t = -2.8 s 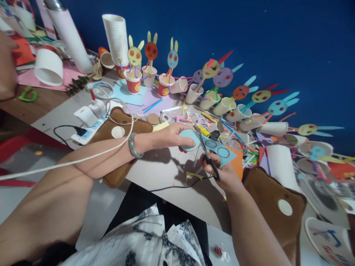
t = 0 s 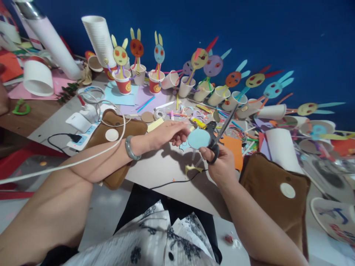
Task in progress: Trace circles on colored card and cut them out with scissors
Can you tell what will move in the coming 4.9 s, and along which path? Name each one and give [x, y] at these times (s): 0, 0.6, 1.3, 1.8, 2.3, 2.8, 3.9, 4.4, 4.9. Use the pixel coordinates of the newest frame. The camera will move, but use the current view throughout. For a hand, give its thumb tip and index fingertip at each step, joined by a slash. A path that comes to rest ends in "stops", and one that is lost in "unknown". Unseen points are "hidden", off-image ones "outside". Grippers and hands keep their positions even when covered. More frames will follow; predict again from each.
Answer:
black-handled scissors: [217, 139] [217, 139] [197, 148] [193, 148] stops
light blue card circle: [199, 139] [192, 127] [186, 127] [183, 128] stops
left hand: [193, 123]/[188, 137] [196, 135]/[188, 135] [192, 132]/[188, 132] stops
right hand: [198, 147]/[203, 151] [199, 147]/[200, 152] [190, 158]/[189, 158] [187, 160]/[188, 163] [187, 161]/[188, 163] [186, 159]/[187, 163] stops

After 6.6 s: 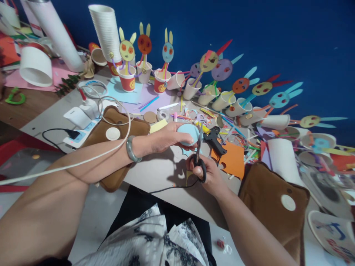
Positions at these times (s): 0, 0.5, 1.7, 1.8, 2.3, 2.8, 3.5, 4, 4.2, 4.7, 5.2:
right hand: [193, 169]/[193, 170] [194, 167]/[194, 170] [195, 170]/[195, 169] [194, 170]/[195, 170] [192, 168]/[197, 170] [192, 169]/[198, 171] [192, 168]/[196, 170] [195, 169]/[197, 170] [195, 168]/[197, 170] [196, 169]/[200, 171] [197, 169]/[201, 171]

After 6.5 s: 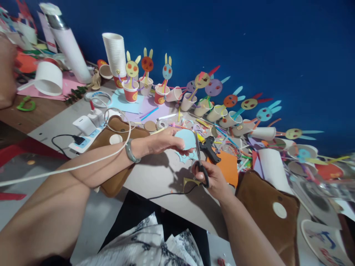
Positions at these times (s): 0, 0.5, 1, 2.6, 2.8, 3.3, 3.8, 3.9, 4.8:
black-handled scissors: [200, 160] [199, 160] [200, 159] [212, 153] [212, 153] [219, 154] [211, 155] [211, 155] [203, 159]
light blue card circle: [185, 140] [185, 138] [185, 136] [195, 155] [195, 155] [199, 151] [191, 158] [191, 158] [186, 140]
left hand: [186, 148]/[189, 142] [186, 147]/[189, 142] [186, 143]/[190, 136] [188, 157]/[186, 153] [189, 157]/[186, 154] [194, 140]/[187, 148] [201, 166]/[193, 164] [201, 165]/[193, 163] [192, 143]/[190, 140]
right hand: [193, 173]/[197, 176] [193, 172]/[197, 176] [192, 171]/[197, 175] [197, 162]/[200, 162] [196, 161]/[200, 162] [201, 158]/[205, 163] [192, 164]/[200, 169] [193, 164]/[200, 168] [203, 174]/[194, 172]

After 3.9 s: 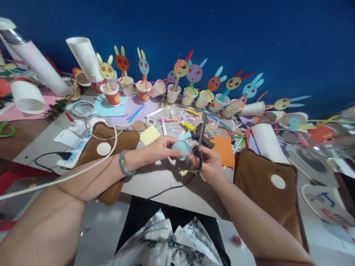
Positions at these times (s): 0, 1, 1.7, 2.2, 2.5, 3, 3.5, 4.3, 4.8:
black-handled scissors: [200, 143] [193, 149] [218, 149] [194, 151] [190, 153] [188, 151] [188, 151] [188, 150] [222, 151]
light blue card circle: [181, 150] [173, 133] [175, 130] [174, 131] [172, 133] stops
left hand: [191, 155]/[185, 155] [179, 135]/[177, 132] [179, 130]/[178, 131] [180, 130]/[180, 129] [180, 133]/[179, 132] stops
right hand: [184, 155]/[193, 158] [193, 164]/[187, 164] [204, 165]/[202, 160] [191, 163]/[191, 165] [189, 164]/[188, 168] [187, 162]/[188, 168] [188, 164]/[191, 169] [187, 164]/[191, 169] [199, 162]/[198, 165]

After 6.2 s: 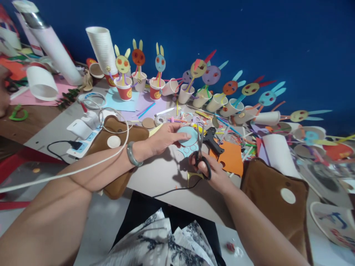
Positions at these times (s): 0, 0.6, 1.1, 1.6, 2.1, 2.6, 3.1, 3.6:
left hand: [194, 136]/[189, 136] [189, 137]/[191, 133] [188, 139]/[189, 136] [188, 139]/[188, 135] [188, 138]/[188, 135] [190, 135]/[188, 132] [193, 139]/[186, 140] [193, 139]/[187, 142]

